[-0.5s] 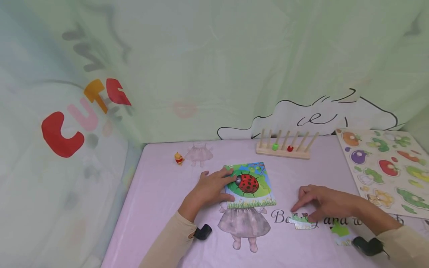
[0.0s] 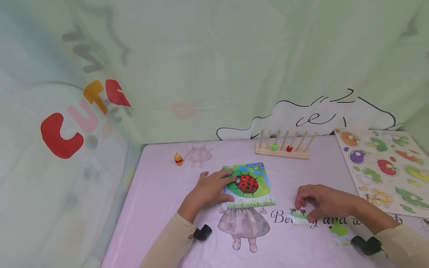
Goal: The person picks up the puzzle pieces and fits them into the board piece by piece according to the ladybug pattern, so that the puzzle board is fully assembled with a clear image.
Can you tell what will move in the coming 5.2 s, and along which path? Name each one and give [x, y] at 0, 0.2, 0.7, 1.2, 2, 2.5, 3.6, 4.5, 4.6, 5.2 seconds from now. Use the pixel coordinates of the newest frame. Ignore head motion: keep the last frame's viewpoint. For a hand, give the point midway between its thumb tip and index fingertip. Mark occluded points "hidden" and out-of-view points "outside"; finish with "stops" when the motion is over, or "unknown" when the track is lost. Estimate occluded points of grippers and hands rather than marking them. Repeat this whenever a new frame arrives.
jigsaw piece with grass and black ladybug legs: [300, 217] [299, 217] [300, 219] [300, 218] [297, 212] [284, 205] [250, 200] stops
right hand: [310, 214] [311, 213] [313, 213] [310, 212] [308, 206] [296, 199] [267, 191] [266, 195] stops

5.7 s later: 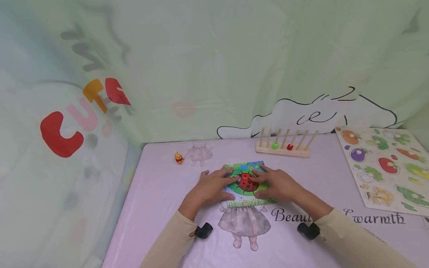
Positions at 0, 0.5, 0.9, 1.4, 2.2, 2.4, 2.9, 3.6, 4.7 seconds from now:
right hand: [262, 186] [262, 187] [260, 185] [259, 184] [259, 184] [260, 184] [263, 183] [262, 184] [302, 193]

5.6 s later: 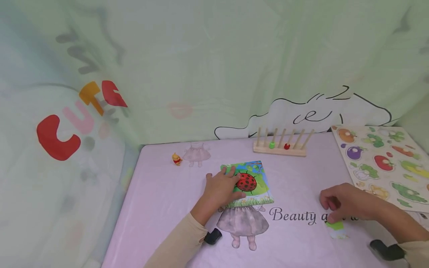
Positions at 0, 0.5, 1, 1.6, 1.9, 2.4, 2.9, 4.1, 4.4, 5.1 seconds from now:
jigsaw corner piece with green leaf: [336, 229] [319, 213] [316, 209] [316, 209] [316, 209] [309, 208] [290, 199] [262, 193] stops
right hand: [334, 214] [326, 209] [323, 206] [323, 207] [322, 205] [311, 200] [295, 193] [275, 190] stops

